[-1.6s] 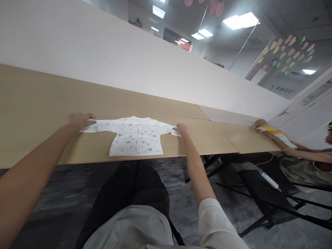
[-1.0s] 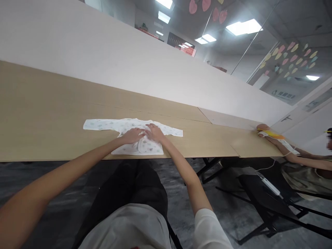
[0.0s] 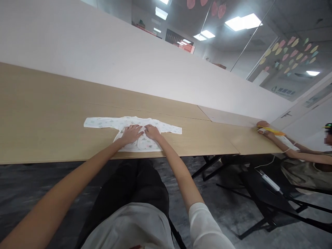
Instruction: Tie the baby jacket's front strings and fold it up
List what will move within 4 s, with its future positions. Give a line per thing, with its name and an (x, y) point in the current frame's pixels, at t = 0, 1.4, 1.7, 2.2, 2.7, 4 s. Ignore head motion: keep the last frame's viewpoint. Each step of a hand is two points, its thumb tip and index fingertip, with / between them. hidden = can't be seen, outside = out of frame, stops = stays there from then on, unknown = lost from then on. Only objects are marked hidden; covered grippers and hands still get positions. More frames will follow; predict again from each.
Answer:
left hand: (142, 132)/(142, 127) (140, 123)/(140, 125) (139, 123)/(139, 124) (140, 124)/(141, 124) (142, 124)/(142, 124) (142, 129)/(142, 130)
right hand: (146, 129)/(144, 128) (144, 123)/(142, 125) (144, 123)/(143, 124) (144, 123)/(143, 125) (143, 123)/(144, 119) (145, 130)/(143, 131)

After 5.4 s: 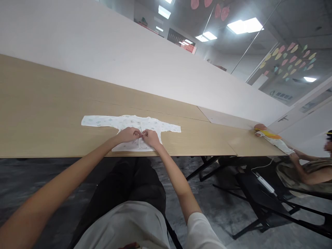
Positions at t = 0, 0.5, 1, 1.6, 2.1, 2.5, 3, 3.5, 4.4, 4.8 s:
left hand: (140, 136)/(140, 137) (142, 139)/(138, 143) (140, 136)/(140, 139) (140, 135)/(139, 137) (142, 134)/(142, 136) (137, 129)/(138, 130) (140, 127)/(141, 124) (137, 122)/(138, 121) (135, 121)/(136, 121) (137, 124)/(140, 124)
right hand: (144, 135)/(142, 134) (143, 140)/(140, 140) (143, 137)/(142, 136) (144, 136)/(143, 137) (143, 131)/(143, 130) (147, 134)/(145, 131) (141, 122)/(143, 122) stops

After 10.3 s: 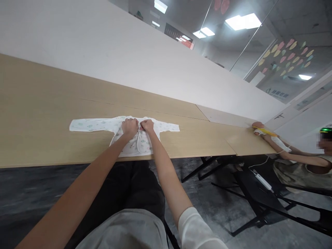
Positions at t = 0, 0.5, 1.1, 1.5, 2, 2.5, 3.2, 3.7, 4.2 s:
left hand: (136, 123)/(137, 123) (134, 130)/(136, 130) (140, 131)/(140, 131) (139, 130)/(140, 129) (139, 129)/(140, 129) (140, 129)/(141, 129) (138, 130)/(139, 128) (137, 138)/(137, 139) (132, 140)/(137, 140)
right hand: (142, 125)/(140, 126) (138, 128)/(137, 126) (143, 131)/(141, 128) (143, 131)/(140, 128) (144, 129)/(140, 127) (142, 131)/(140, 128) (143, 131)/(139, 130) (139, 141)/(138, 140) (137, 140)/(141, 140)

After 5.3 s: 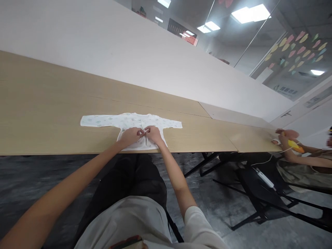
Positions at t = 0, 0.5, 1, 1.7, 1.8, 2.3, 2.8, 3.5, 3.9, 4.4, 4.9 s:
white patterned baby jacket: (141, 130) (140, 129) (140, 130) (141, 130) (141, 130) (141, 130) (141, 130) (140, 131) (140, 135) (142, 101) (141, 129)
left hand: (143, 134)/(143, 134) (143, 132)/(144, 134) (144, 131)/(144, 135) (143, 132)/(144, 134) (142, 132)/(144, 133) (140, 135)/(141, 133) (143, 137)/(147, 132) (121, 119)/(117, 117) (120, 121)/(115, 116) (117, 79)/(106, 80) (103, 125)/(102, 130)
right hand: (146, 134)/(143, 131) (148, 134)/(146, 129) (146, 134)/(144, 130) (147, 134)/(145, 130) (147, 134)/(145, 131) (146, 134)/(145, 132) (145, 145)/(140, 145) (160, 121)/(160, 120) (164, 126)/(163, 126) (172, 93)/(175, 95) (171, 132)/(172, 134)

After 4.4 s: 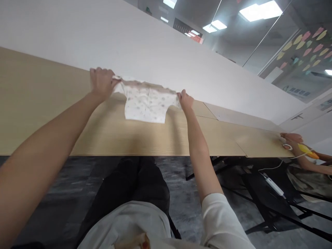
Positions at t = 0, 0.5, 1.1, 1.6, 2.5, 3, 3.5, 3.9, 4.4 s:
white patterned baby jacket: (147, 101) (145, 130) stops
left hand: (122, 79)/(111, 79) (107, 125)/(106, 130) (81, 133)/(92, 131) (74, 129)/(86, 125) (93, 129)/(92, 126) (92, 129)/(92, 126) (92, 128)/(87, 123) (91, 128)/(87, 123) (92, 127)/(86, 125)
right hand: (178, 93)/(180, 95) (176, 133)/(176, 136) (191, 138)/(188, 135) (198, 134)/(196, 133) (140, 130)/(136, 127) (137, 135)/(133, 132) (135, 137)/(133, 137) (136, 135)/(132, 135) (137, 137)/(136, 136)

